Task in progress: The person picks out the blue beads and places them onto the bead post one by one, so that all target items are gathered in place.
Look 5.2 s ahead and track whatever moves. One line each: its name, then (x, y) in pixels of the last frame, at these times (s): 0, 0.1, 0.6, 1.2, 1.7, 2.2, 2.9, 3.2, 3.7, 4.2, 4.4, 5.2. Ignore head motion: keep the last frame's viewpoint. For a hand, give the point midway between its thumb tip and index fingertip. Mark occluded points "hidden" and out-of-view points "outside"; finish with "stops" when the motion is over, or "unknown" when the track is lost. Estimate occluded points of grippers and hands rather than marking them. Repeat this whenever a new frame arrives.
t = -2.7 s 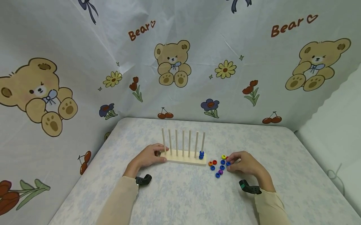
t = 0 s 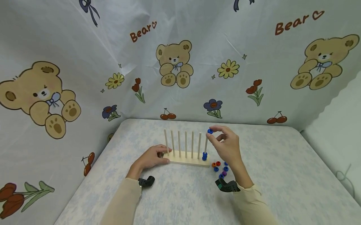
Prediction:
blue bead: (210, 131) (210, 132) (207, 132) (208, 133) (208, 133) (207, 134) (207, 135) (207, 142) (205, 153) stops

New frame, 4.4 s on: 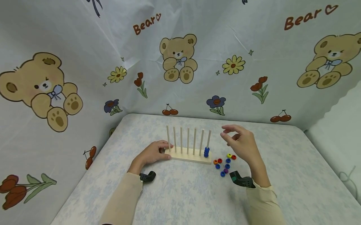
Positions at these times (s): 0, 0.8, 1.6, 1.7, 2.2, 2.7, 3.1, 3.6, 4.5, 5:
blue bead: (228, 161) (228, 161) (228, 161) (228, 161) (228, 161) (229, 161) (228, 161) (229, 159) (227, 145) (224, 139)
right hand: (224, 131) (228, 147) (233, 157) (232, 158) (231, 161) (231, 162) (231, 162) (231, 160) (229, 147) (226, 141)

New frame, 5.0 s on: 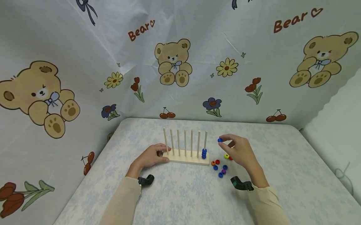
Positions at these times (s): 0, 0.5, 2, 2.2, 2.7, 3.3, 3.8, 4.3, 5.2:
blue bead: (220, 140) (216, 136) (207, 131) (207, 132) (206, 134) (205, 149) stops
right hand: (222, 142) (218, 137) (208, 132) (208, 132) (208, 134) (223, 138) (225, 151) (227, 162) (228, 168)

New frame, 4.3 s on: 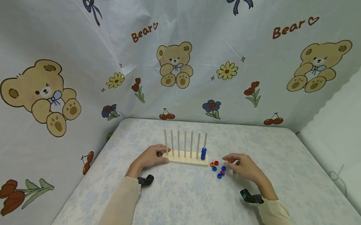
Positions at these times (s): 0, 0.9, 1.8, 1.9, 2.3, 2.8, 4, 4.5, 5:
blue bead: (223, 168) (223, 168) (224, 168) (223, 168) (224, 165) (220, 156) (214, 136) (209, 132) (206, 132)
right hand: (226, 163) (226, 169) (226, 170) (226, 169) (226, 166) (222, 159) (217, 138) (212, 133) (209, 133)

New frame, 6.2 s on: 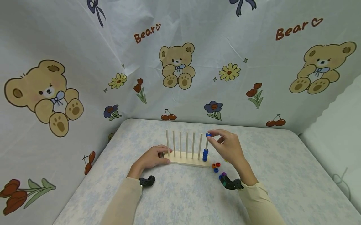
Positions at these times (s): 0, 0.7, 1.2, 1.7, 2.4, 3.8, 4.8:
blue bead: (208, 135) (206, 149) stops
right hand: (210, 136) (215, 139) (220, 147) (221, 156) (218, 168) stops

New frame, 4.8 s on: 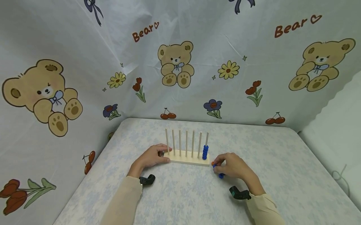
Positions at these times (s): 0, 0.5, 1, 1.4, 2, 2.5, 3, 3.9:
blue bead: (214, 167) (213, 158) (215, 151) (217, 147) (216, 144) (213, 136) (209, 132) (208, 131)
right hand: (216, 168) (215, 161) (217, 154) (219, 149) (218, 146) (215, 138) (211, 134) (209, 133)

